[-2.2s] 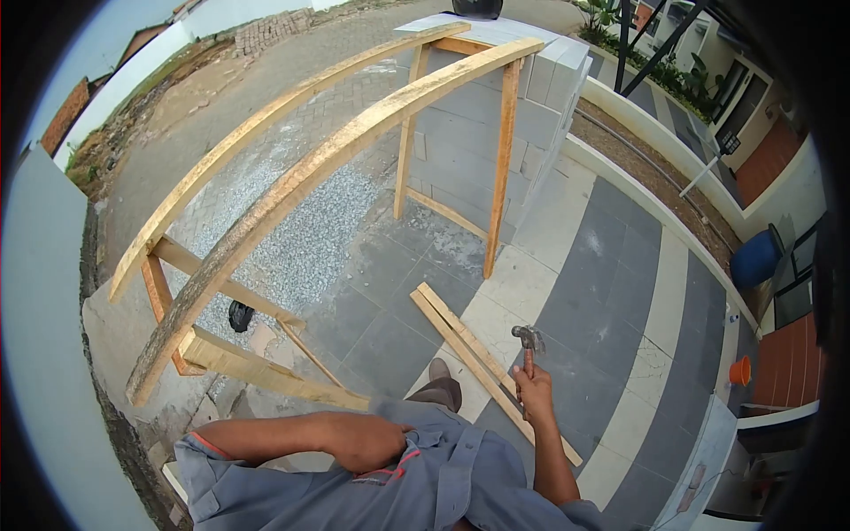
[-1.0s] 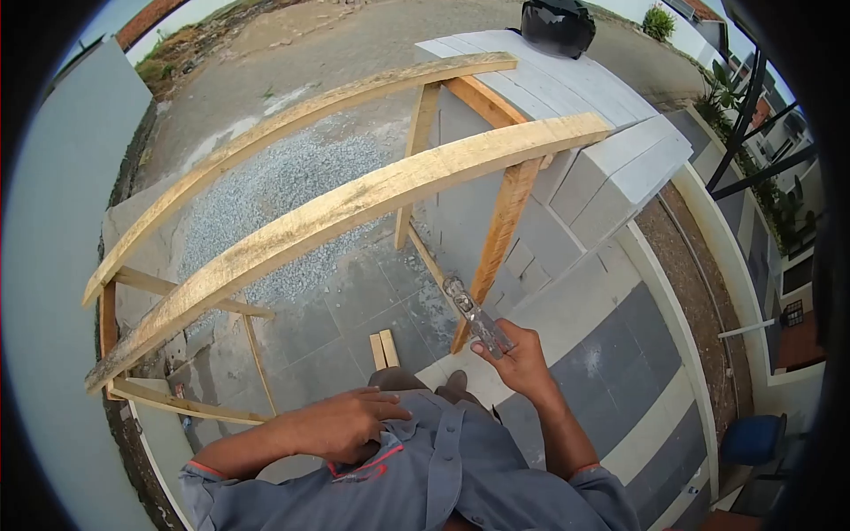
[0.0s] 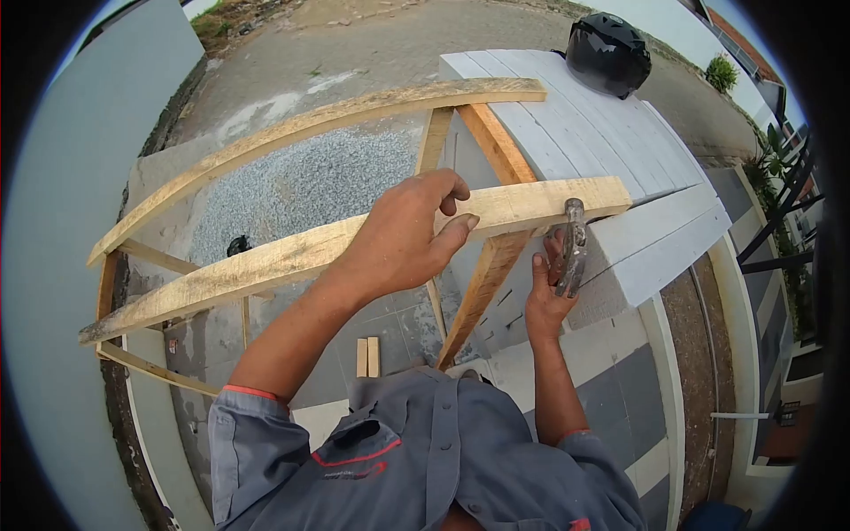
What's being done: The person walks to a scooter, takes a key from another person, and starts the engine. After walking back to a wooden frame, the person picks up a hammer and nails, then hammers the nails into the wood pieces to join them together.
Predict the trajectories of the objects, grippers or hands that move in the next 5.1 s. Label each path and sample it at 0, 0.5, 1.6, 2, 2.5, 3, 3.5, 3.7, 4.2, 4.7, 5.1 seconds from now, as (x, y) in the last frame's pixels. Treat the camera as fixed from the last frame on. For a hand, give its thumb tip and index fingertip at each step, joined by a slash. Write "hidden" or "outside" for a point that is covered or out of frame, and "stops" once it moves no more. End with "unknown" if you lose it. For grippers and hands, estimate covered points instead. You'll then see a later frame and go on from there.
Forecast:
claw hammer: (571, 250) (575, 240) (582, 226) (574, 222) (563, 228) stops
long wooden beam with dark stains: (325, 248) (401, 240) (263, 267) (266, 268) (406, 227) (408, 223) (417, 217) (420, 221) (398, 220) (358, 223) (397, 218)
wooden trestle leg frame: (489, 272) (478, 267) (488, 259) (490, 258) (478, 262) (476, 261) (478, 258) (478, 258) stops
left hand: (469, 229)/(460, 197) (513, 240)/(501, 200) (498, 236)/(491, 210) (503, 239)/(494, 211) (504, 242)/(504, 207) (502, 240)/(499, 209) (517, 220)/(496, 198) (500, 169)/(490, 182) (496, 174)/(488, 181) (494, 154)/(482, 163) (506, 171)/(489, 175)
right hand: (538, 257)/(557, 237) (540, 247)/(557, 224) (538, 236)/(547, 220) (539, 235)/(551, 218) (539, 236)/(542, 232) (537, 237)/(542, 238) (537, 238)/(543, 236) (536, 237)/(542, 236) (536, 237)/(541, 230) (537, 239)/(544, 224) (535, 238)/(539, 237)

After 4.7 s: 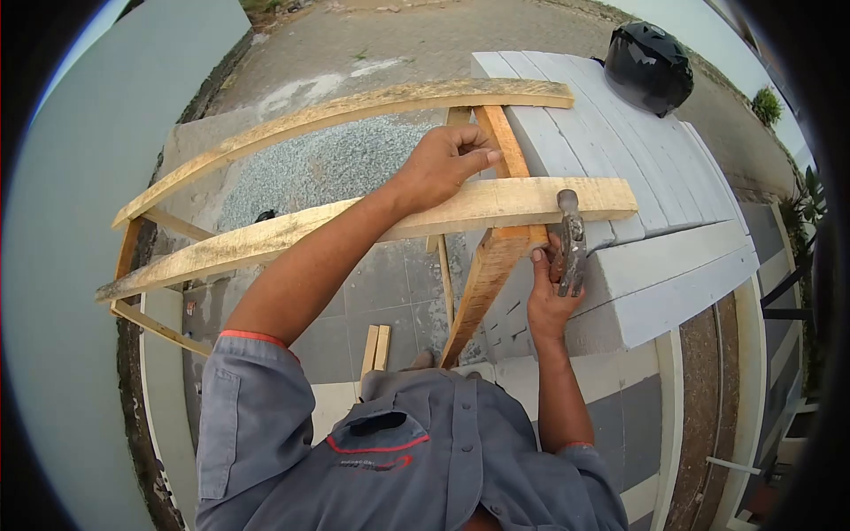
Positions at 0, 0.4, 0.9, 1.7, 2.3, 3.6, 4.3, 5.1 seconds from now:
claw hammer: (570, 244) (568, 242) (562, 243) (562, 237) (536, 249) (578, 244) (619, 185) (616, 180)
long wooden beam with dark stains: (332, 223) (365, 221) (367, 219) (277, 244) (371, 217) (428, 216) (421, 220) (455, 218)
wooden trestle leg frame: (493, 265) (495, 264) (492, 265) (486, 268) (478, 267) (516, 264) stops
left hand: (499, 160)/(486, 167) (511, 178)/(494, 180) (504, 188)/(488, 183) (497, 195)/(484, 188) (501, 191)/(485, 188) (505, 190)/(490, 188) (507, 188)/(488, 187) (575, 162)/(570, 159)
right hand: (541, 254)/(550, 238) (539, 252)/(544, 251) (535, 251)/(542, 252) (531, 253)/(541, 232) (520, 256)/(527, 249) (561, 253)/(571, 243) (634, 219)/(633, 190) (637, 216)/(631, 196)

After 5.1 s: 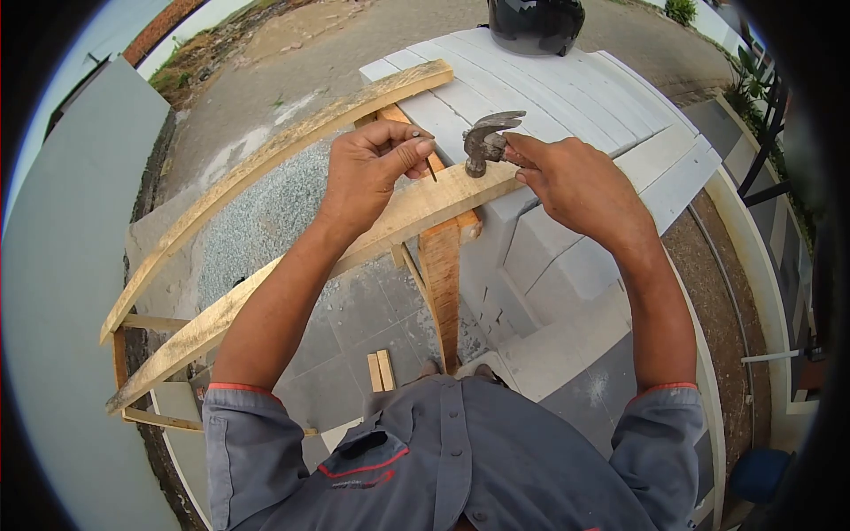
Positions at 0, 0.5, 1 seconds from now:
metal nail: (430, 167) (453, 170) (449, 169)
left hand: (430, 148)/(428, 147) (453, 156)/(450, 163) (448, 152)/(446, 161)

